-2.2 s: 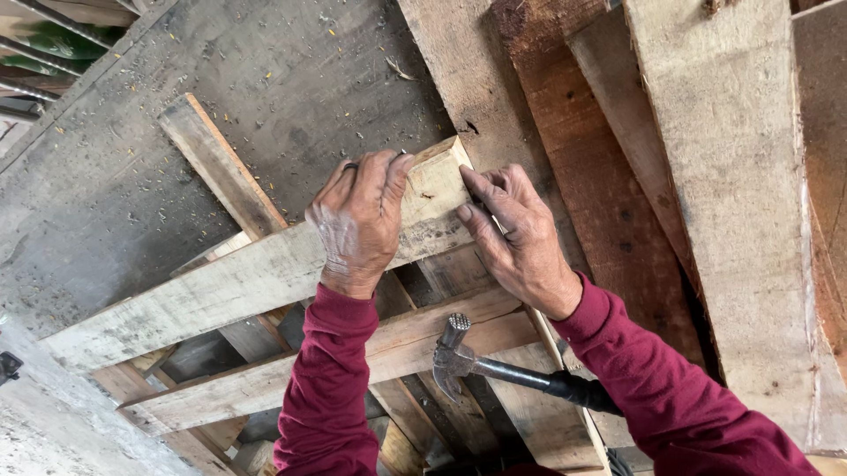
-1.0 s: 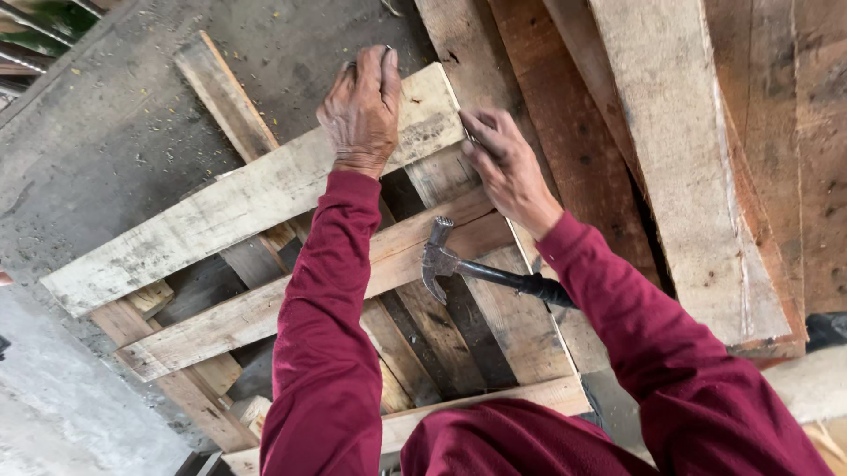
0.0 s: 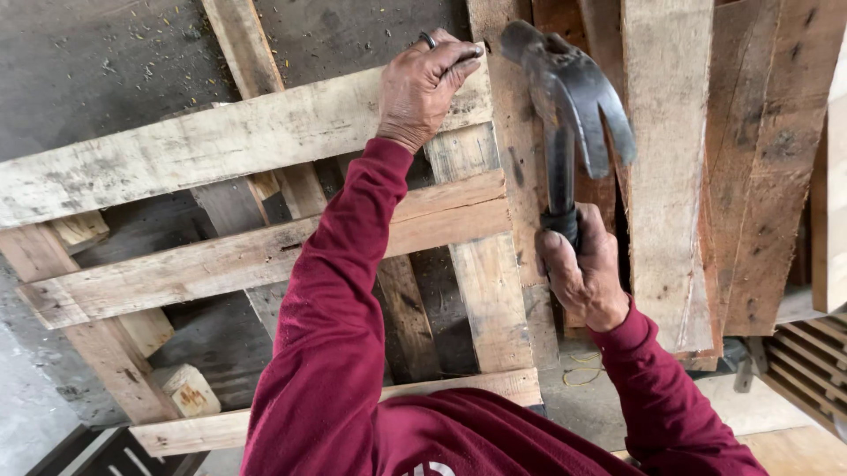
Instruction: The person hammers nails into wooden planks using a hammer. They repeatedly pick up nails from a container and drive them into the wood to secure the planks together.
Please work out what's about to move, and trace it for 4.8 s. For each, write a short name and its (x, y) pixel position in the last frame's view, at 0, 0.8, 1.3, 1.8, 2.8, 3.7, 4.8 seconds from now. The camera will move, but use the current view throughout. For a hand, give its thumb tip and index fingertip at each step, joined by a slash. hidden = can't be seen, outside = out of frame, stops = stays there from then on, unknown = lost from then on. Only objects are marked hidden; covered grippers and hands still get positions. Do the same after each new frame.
claw hammer with black grip: (561, 165) (542, 135) (735, 126) (829, 230) outside (413, 201) (156, 204)
small bunch of nails: (447, 48) (446, 50) (396, 24) (379, 13) (377, 7) hidden (5, 199)
left hand: (476, 66)/(473, 54) (475, 67)/(472, 63) (406, 23)/(406, 1) (397, 20)/outside (383, 5)/(389, 7) (283, 90)/(299, 76) (14, 178)/outside
right hand: (548, 233)/(552, 224) (542, 200)/(545, 197) (636, 234)/(618, 211) (722, 260)/(695, 208) (659, 221)/(640, 182) (419, 263)/(426, 258) (172, 256)/(204, 245)

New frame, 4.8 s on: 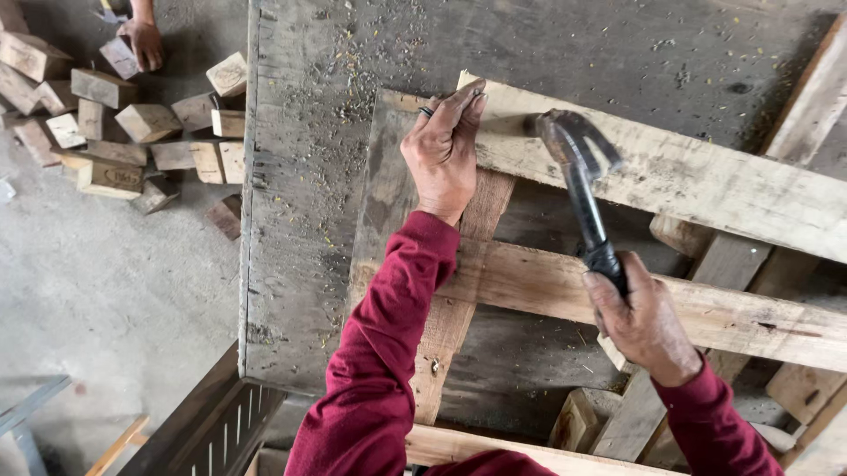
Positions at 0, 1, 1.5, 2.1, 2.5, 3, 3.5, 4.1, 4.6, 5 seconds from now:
claw hammer with black grip: (588, 214) (639, 205) (623, 184) (593, 323) (544, 286) (546, 260) (586, 298) (616, 146) (565, 220) (599, 207)
pale cream wooden plank: (701, 182) (701, 182) (693, 189) (682, 180) (677, 176) (670, 179) (670, 189) (669, 166) (710, 174) (710, 174)
small bunch of nails: (430, 110) (433, 83) hidden hidden hidden hidden hidden hidden hidden hidden
left hand: (480, 102)/(475, 83) (465, 80)/(457, 90) (473, 86)/(474, 92) (466, 87)/(466, 78) (465, 95)/(472, 82) (474, 95)/(475, 91) (473, 89)/(460, 110) (468, 74)/(475, 86) (460, 79)/(467, 86) (456, 77)/(466, 83)
right hand: (594, 282)/(596, 276) (628, 287)/(606, 281) (644, 243)/(608, 264) (613, 371)/(574, 380) (567, 311)/(534, 320) (556, 288)/(528, 299) (586, 363)/(580, 363) (633, 224)/(601, 236) (560, 284)/(563, 279) (582, 265)/(588, 254)

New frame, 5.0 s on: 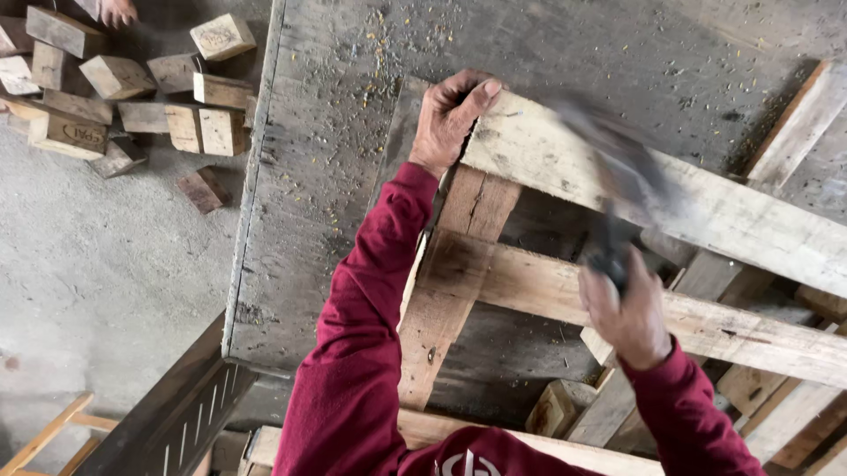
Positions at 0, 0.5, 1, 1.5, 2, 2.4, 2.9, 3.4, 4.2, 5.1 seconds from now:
claw hammer with black grip: (609, 225) (681, 211) (740, 257) (826, 310) outside (598, 186) (697, 249) (723, 436) (600, 462) (589, 445)
small bunch of nails: hidden hidden hidden hidden hidden hidden (317, 134) (571, 410) hidden hidden
left hand: (491, 90)/(498, 96) (490, 81)/(491, 93) (492, 80)/(494, 89) (488, 78)/(484, 93) (479, 78)/(487, 97) (459, 68)/(464, 74) (306, 112)/(313, 106) (571, 392)/(586, 379) (571, 374)/(573, 365) (611, 364)/(597, 354)
right hand: (591, 277)/(593, 267) (669, 290)/(645, 275) (675, 341)/(636, 304) (735, 368)/(686, 326) (806, 334)/(740, 284) (594, 260)/(593, 248) (678, 327)/(666, 311) (686, 471)/(684, 455) outside (567, 460)/(561, 463)

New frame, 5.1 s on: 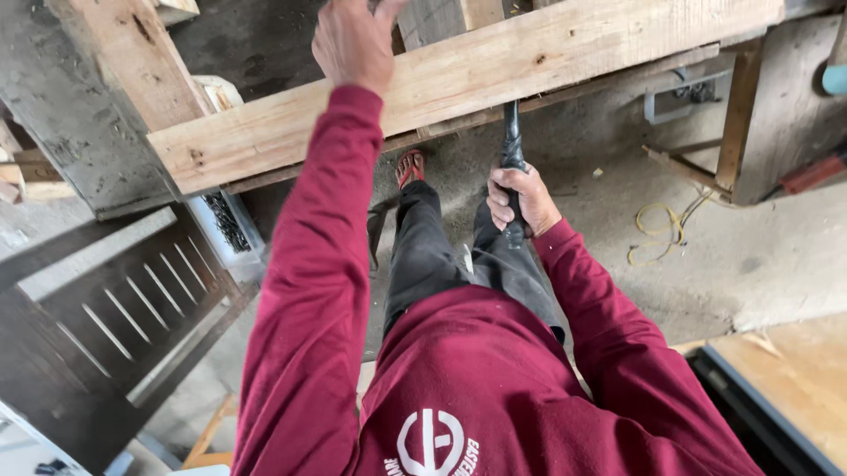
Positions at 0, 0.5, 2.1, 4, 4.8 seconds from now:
claw hammer with black grip: (512, 130) (509, 128) (783, 65) (538, 176) (539, 173)
left hand: outside (410, 159)/(385, 156) (482, 130)/(450, 87) (394, 40)/(410, 53) (481, 91)/(478, 78)
right hand: (499, 170)/(504, 182) (500, 158)/(511, 174) (713, 143)/(732, 135) (529, 221)/(529, 226) (532, 228)/(532, 234)

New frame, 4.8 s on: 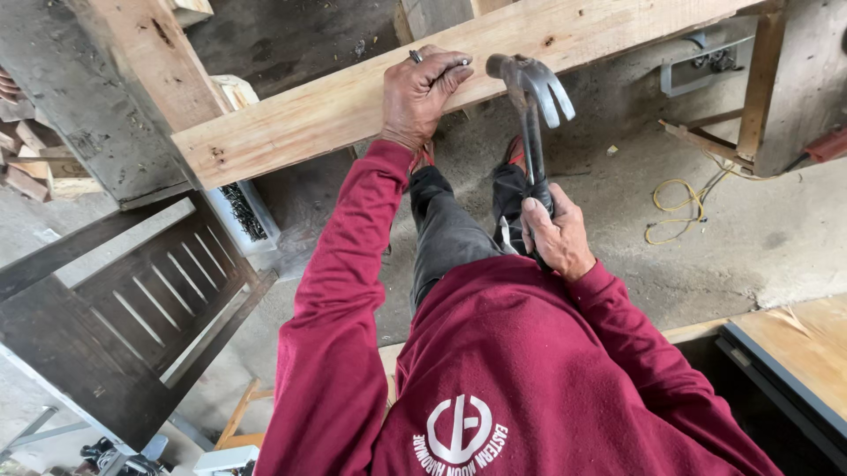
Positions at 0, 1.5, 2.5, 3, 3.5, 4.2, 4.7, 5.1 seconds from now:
claw hammer with black grip: (533, 148) (532, 151) (545, 163) outside outside outside outside outside
small bunch of nails: (434, 59) (395, 42) outside outside outside outside outside outside
left hand: (470, 70)/(467, 57) (397, 42)/(407, 34) (420, 43)/(428, 50) outside outside outside outside outside
right hand: (528, 202)/(530, 209) (530, 198)/(532, 209) (547, 205)/(551, 217) outside outside outside outside outside

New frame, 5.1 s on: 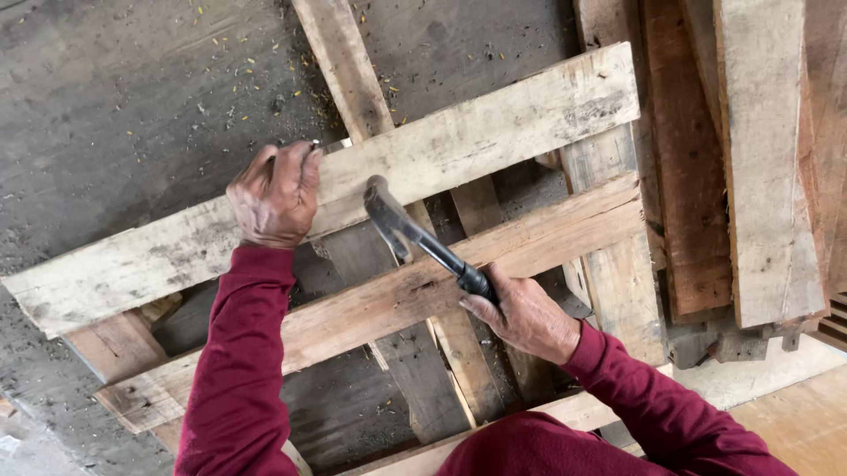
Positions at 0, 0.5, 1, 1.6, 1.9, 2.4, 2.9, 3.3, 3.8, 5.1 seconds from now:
claw hammer with black grip: (437, 251) (446, 259) (466, 243) (436, 222) (441, 227) (432, 199) (435, 197) (579, 247) (451, 161) (451, 243)
small bunch of nails: (310, 145) (321, 129) (316, 149) (334, 150) (271, 149) (236, 146) (226, 146) (212, 154) hidden (294, 187)
left hand: (316, 153)/(307, 149) (323, 141)/(311, 137) (332, 152)/(330, 142) (350, 155)/(345, 143) (279, 148)/(267, 131) (244, 142)/(236, 138) (234, 138)/(230, 135) (216, 150)/(225, 144) (162, 112)/(140, 89) (305, 184)/(299, 174)
right hand: (470, 302)/(487, 290) (489, 303)/(507, 274) (479, 309)/(481, 297) (452, 283)/(462, 270) (447, 281)/(452, 265) (465, 254)/(465, 248) (452, 259)/(455, 251) (445, 271)/(443, 242) (408, 279)/(410, 271) (470, 302)/(477, 290)

